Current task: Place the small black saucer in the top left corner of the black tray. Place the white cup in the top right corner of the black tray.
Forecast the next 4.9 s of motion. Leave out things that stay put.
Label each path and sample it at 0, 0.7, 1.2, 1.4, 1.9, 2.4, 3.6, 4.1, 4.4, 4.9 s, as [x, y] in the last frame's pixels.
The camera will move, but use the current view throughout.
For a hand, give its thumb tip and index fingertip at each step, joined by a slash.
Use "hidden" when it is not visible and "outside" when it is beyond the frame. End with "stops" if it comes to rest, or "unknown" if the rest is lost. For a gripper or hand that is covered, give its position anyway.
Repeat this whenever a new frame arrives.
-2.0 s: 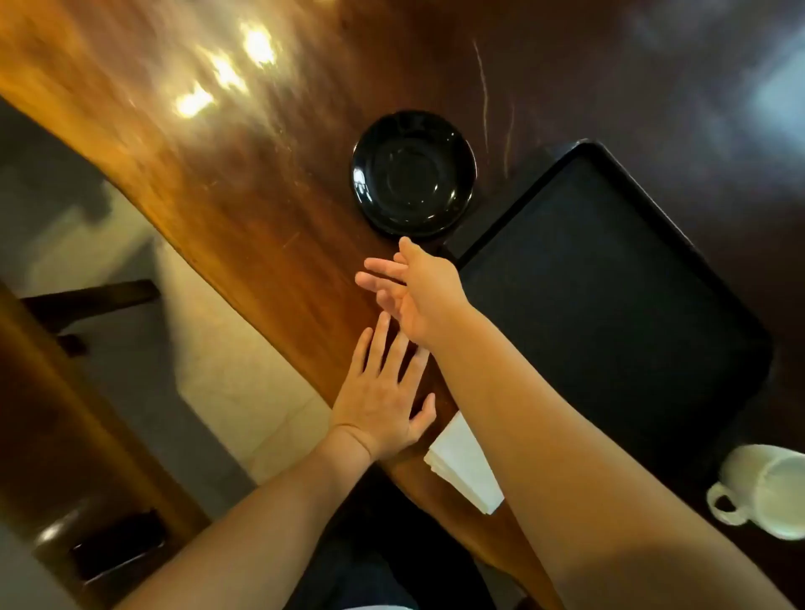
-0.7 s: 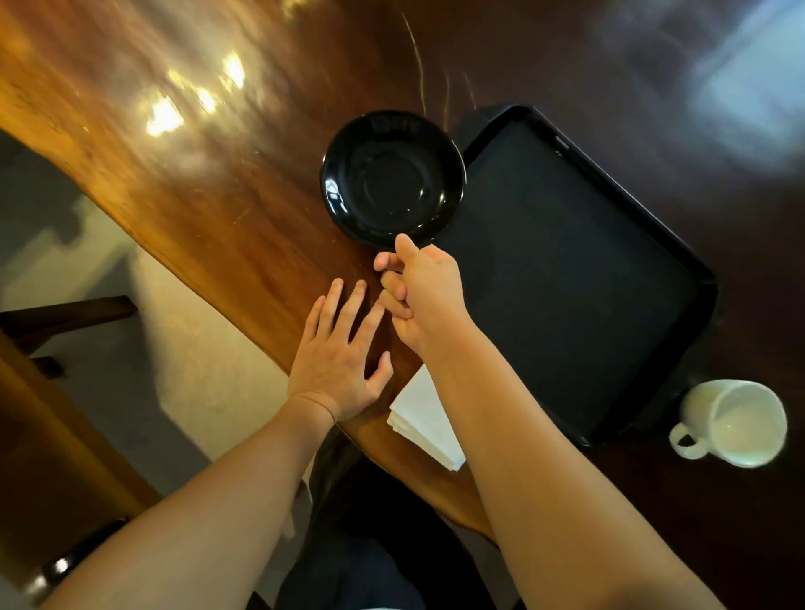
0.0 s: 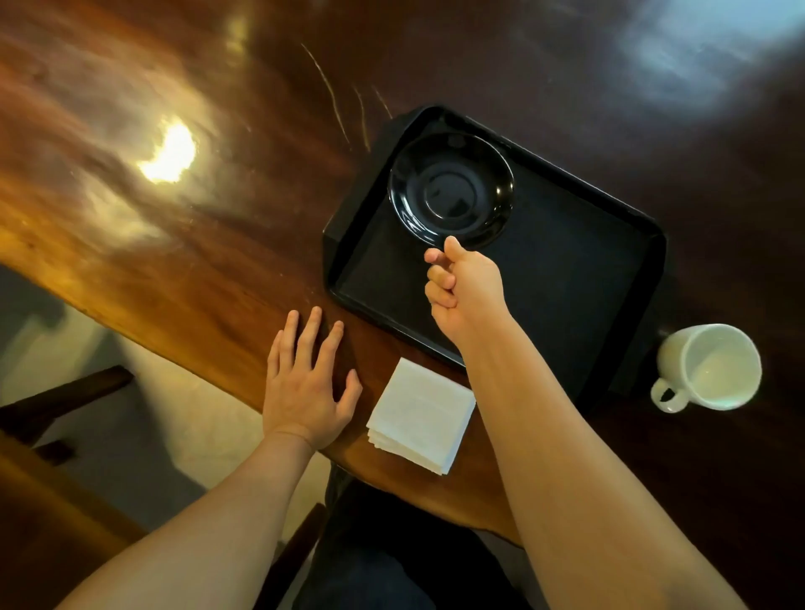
white cup with handle: [711, 366] [711, 366] [711, 366] [711, 366] [711, 366] [711, 366] [719, 368] [705, 325] [675, 281] [633, 263]
right hand: [448, 247]/[434, 247] [448, 235]/[440, 236] [457, 246]/[445, 249] [509, 293]/[494, 290] [613, 419]/[600, 409] [659, 420]/[665, 413] [687, 396]/[653, 390] [670, 358]/[636, 359] [647, 318]/[615, 324] [610, 298]/[582, 306]

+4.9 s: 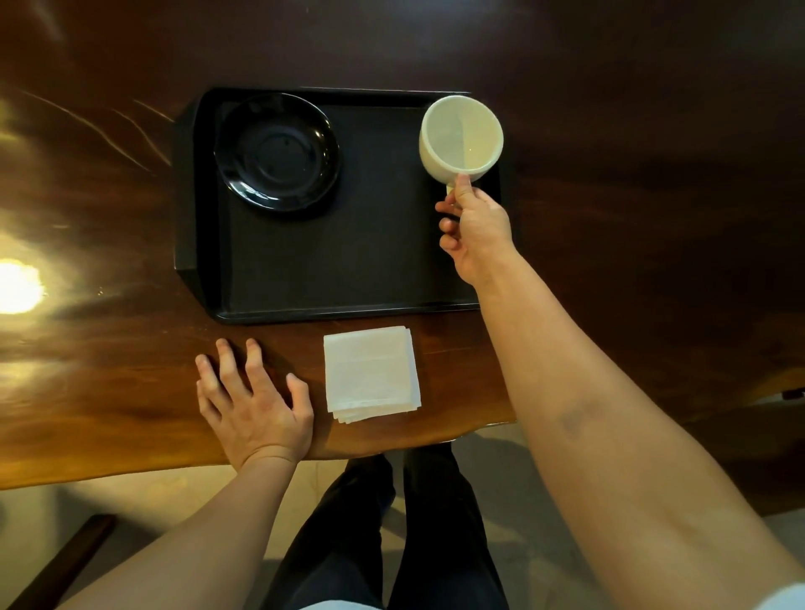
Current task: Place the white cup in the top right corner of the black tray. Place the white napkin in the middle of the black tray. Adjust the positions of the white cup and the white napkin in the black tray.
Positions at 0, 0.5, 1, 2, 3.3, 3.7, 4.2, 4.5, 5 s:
folded white napkin: [371, 374] [371, 374] [371, 374] [368, 371] [371, 260] stops
left hand: [291, 371]/[246, 346] [293, 372]/[248, 347] [291, 372]/[247, 345] [291, 370]/[248, 344] [290, 372]/[247, 344] [290, 372]/[246, 344] [300, 370]/[248, 352] [354, 354]/[307, 338] [351, 356]/[306, 340]
right hand: [460, 180]/[443, 200] [451, 187]/[444, 200] [392, 345]/[404, 325] [374, 362]/[392, 337] [386, 284]/[402, 248] [415, 272]/[425, 251] [446, 237]/[453, 219] [441, 200]/[440, 202] [439, 184]/[424, 201]

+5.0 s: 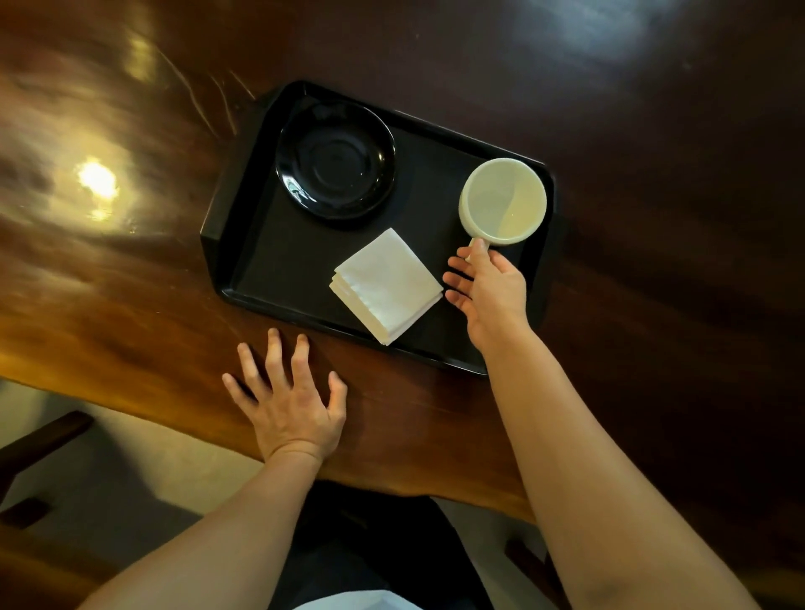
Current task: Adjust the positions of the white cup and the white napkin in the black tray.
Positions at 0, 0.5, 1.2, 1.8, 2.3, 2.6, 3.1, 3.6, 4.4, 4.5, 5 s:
small black saucer: [336, 161] [336, 161] [336, 161] [336, 161] [336, 161] [336, 161] [336, 161] [329, 159] [322, 148] stops
white cup with handle: [502, 201] [523, 169] [519, 176] stops
folded white napkin: [386, 285] [386, 285] [386, 285] [386, 285] [386, 285] [386, 285] [386, 285] [386, 285] [384, 288] [385, 288] [381, 251]
right hand: [478, 242]/[457, 252] [507, 212]/[486, 223] [500, 227]/[487, 223] [501, 235]/[501, 228] [504, 237]/[502, 229] [507, 259]/[516, 249] [413, 193]/[408, 207] [381, 198]/[371, 210] [371, 332]/[368, 257] [372, 342]/[363, 268] [363, 286]/[366, 226]

